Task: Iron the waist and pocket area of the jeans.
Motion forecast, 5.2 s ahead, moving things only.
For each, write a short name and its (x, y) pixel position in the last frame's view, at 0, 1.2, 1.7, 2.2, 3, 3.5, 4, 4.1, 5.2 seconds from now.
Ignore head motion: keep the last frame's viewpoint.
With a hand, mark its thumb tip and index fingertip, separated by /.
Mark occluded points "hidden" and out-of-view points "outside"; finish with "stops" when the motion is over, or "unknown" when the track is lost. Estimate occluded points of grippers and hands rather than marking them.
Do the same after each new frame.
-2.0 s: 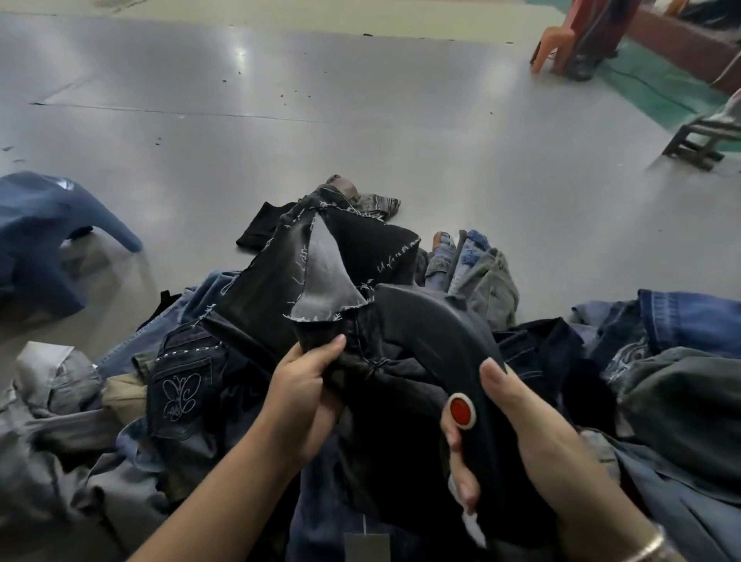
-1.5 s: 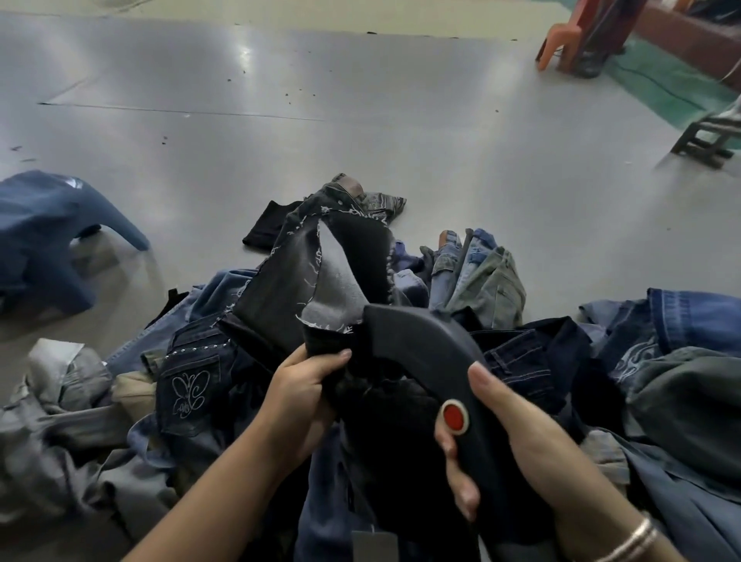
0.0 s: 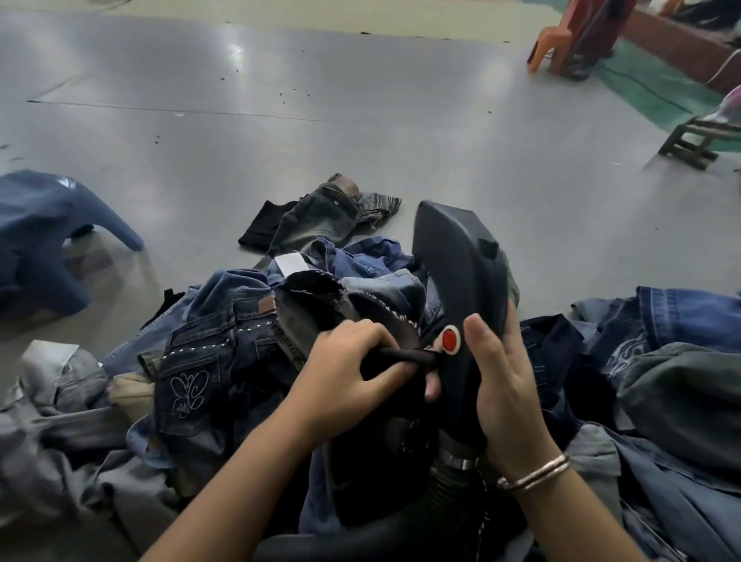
black handheld steamer with red button and hose: (469, 319) (512, 356) (481, 354) (468, 357) (480, 337) (480, 352) (480, 369) (481, 360) (457, 374)
black jeans with frayed edges: (376, 423) (383, 422) (383, 424) (385, 424) (387, 427) (389, 437) (391, 441) (399, 450) (378, 437)
left hand: (414, 363)/(400, 356) (374, 319)/(357, 322) (371, 318)/(362, 321) (377, 327)/(377, 322) (411, 345)/(404, 347) (384, 337)/(379, 334) (395, 351)/(392, 343) (422, 377)/(430, 364) (355, 321)/(388, 324)
right hand: (464, 315)/(456, 292) (512, 354)/(471, 367) (484, 356)/(447, 371) (426, 288)/(392, 356) (473, 330)/(455, 351) unknown

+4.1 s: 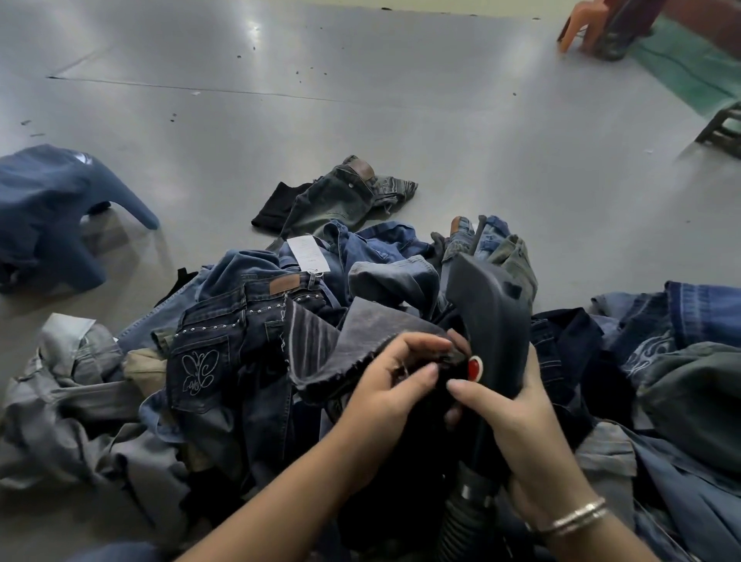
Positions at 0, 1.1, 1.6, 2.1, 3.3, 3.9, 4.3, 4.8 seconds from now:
black handheld steamer with red button and hose: (502, 351) (477, 364) (487, 366) (502, 370) (485, 359) (488, 326) (473, 329) (510, 331)
black jeans with frayed edges: (411, 440) (390, 426) (394, 426) (398, 427) (391, 420) (388, 415) (399, 439) (408, 428)
left hand: (438, 366)/(447, 353) (369, 306)/(405, 309) unknown
right hand: (436, 383)/(466, 332) (421, 422)/(437, 350) unknown

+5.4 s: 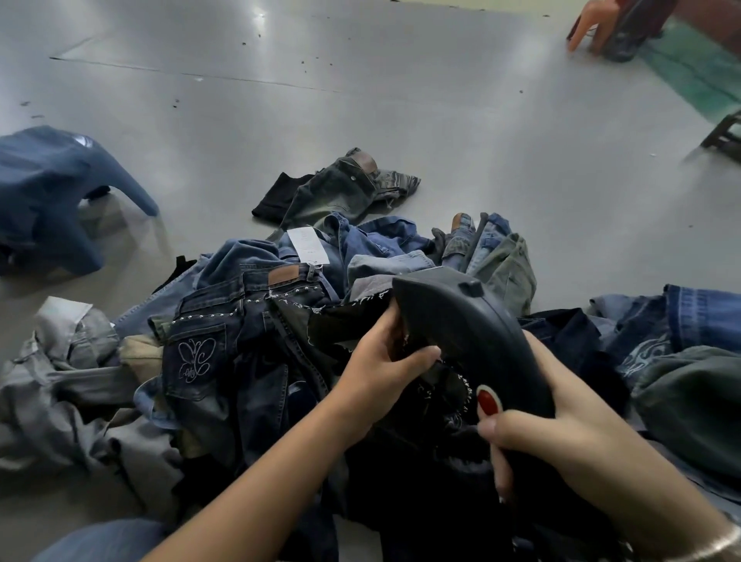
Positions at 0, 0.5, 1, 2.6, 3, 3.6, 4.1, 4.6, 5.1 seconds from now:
black handheld steamer with red button and hose: (513, 377) (499, 332) (497, 331) (601, 338) (554, 352) (484, 374) (500, 360) (514, 364) (481, 367)
black jeans with frayed edges: (417, 440) (408, 450) (405, 444) (410, 425) (383, 421) (395, 439) (402, 446) stops
left hand: (436, 353)/(428, 305) (452, 385)/(467, 327) (406, 416)/(449, 332) (394, 340)/(400, 303) (393, 326)/(380, 270) (397, 367)/(418, 316) (401, 385)/(438, 328) (399, 350)/(400, 328) (412, 371)/(429, 344)
right hand: (479, 432)/(466, 339) (447, 367)/(468, 308) (447, 361)/(468, 310) (546, 374)/(540, 341) unknown

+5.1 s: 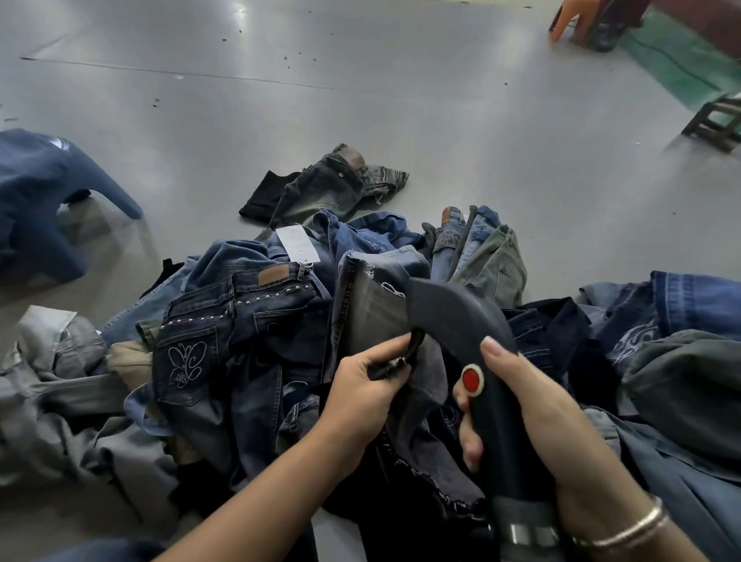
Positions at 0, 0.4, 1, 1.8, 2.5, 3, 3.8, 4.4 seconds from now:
black handheld steamer with red button and hose: (480, 359) (476, 367) (486, 366) (480, 356) (475, 364) (484, 355) (463, 368) (509, 358)
left hand: (410, 366)/(427, 338) (408, 361)/(424, 335) (383, 343)/(387, 328) (390, 359)/(417, 335) (388, 340)/(378, 323) (393, 337)/(377, 322) (394, 344)/(409, 321) (384, 342)/(386, 310)
right hand: (468, 347)/(460, 379) (472, 358)/(447, 398) (466, 351)/(476, 375) (473, 340)/(456, 374) (467, 346)/(451, 386) (470, 330)/(457, 366) (457, 355)/(446, 396) (504, 344)/(479, 393)

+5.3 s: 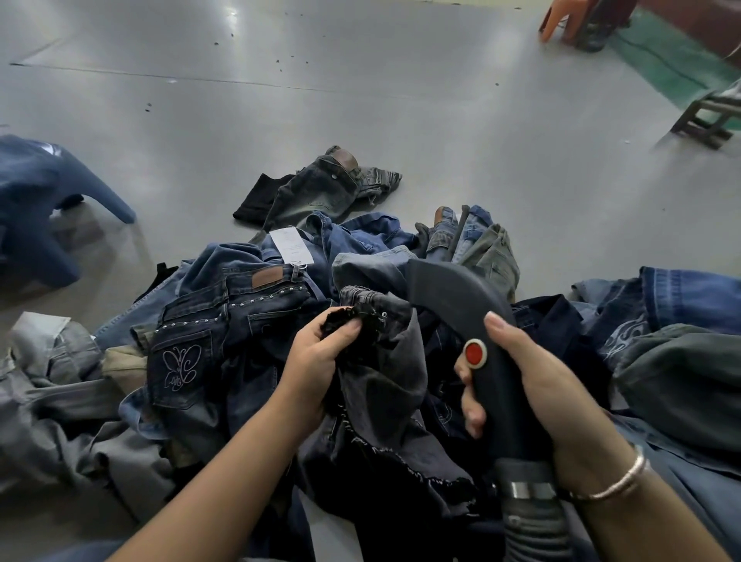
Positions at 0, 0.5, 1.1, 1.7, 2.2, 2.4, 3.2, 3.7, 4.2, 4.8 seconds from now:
black handheld steamer with red button and hose: (486, 338) (474, 335) (486, 339) (474, 324) (446, 340) (446, 333) (507, 297) (496, 301) (507, 300) (472, 392)
black jeans with frayed edges: (388, 435) (384, 433) (383, 432) (382, 430) (377, 436) (375, 434) (402, 407) (396, 405) (379, 417) (369, 426)
left hand: (361, 325)/(370, 317) (379, 331)/(383, 321) (368, 325)/(380, 315) (406, 353)/(411, 311) (383, 334)/(393, 286) (397, 345)/(371, 269) (421, 323)/(433, 321) (408, 318)/(416, 323) (404, 328)/(407, 322) (357, 305)/(369, 295)
right hand: (480, 323)/(455, 367) (463, 317)/(442, 355) (479, 320)/(457, 372) (424, 346)/(448, 310) (383, 371)/(424, 313) (394, 364)/(421, 307) (456, 334)/(463, 307) (446, 326)/(455, 307) (451, 330)/(473, 308) (444, 452)/(439, 387)

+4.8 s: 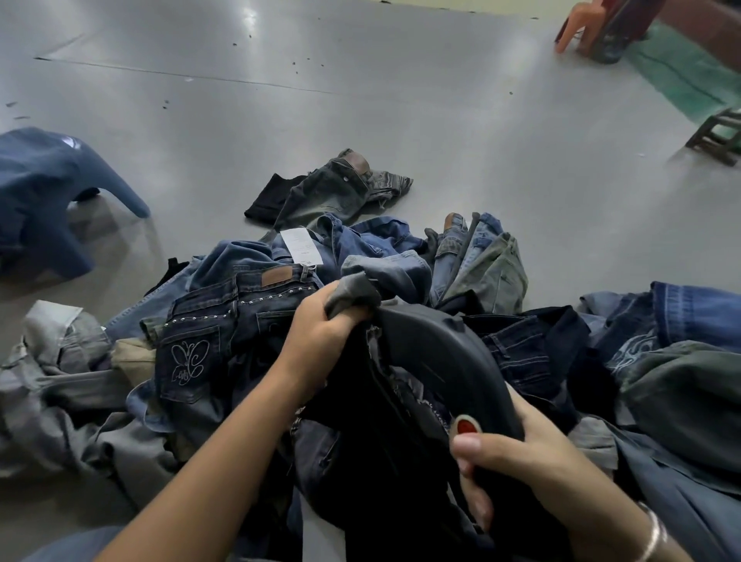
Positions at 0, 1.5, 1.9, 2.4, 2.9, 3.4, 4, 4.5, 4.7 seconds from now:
black handheld steamer with red button and hose: (484, 400) (501, 390) (510, 359) (515, 334) (513, 380) (489, 378) (470, 362) (455, 365) (495, 330)
black jeans with frayed edges: (376, 429) (374, 431) (376, 427) (391, 423) (380, 425) (376, 429) (382, 437) (364, 406) (374, 380)
left hand: (369, 308)/(381, 299) (362, 302)/(382, 306) (366, 307)/(382, 310) (391, 321)/(403, 316) (353, 273)/(378, 293) (361, 274)/(391, 290) (376, 296)/(400, 320) (315, 253)/(353, 274) (345, 270)/(288, 266)
right hand: (455, 458)/(450, 393) (477, 447)/(462, 383) (476, 404)/(470, 357) (478, 366)/(489, 358) (485, 430)/(473, 379) (465, 428)/(451, 371) (433, 406)/(432, 351) (412, 392)/(430, 342) (443, 354)/(470, 317)

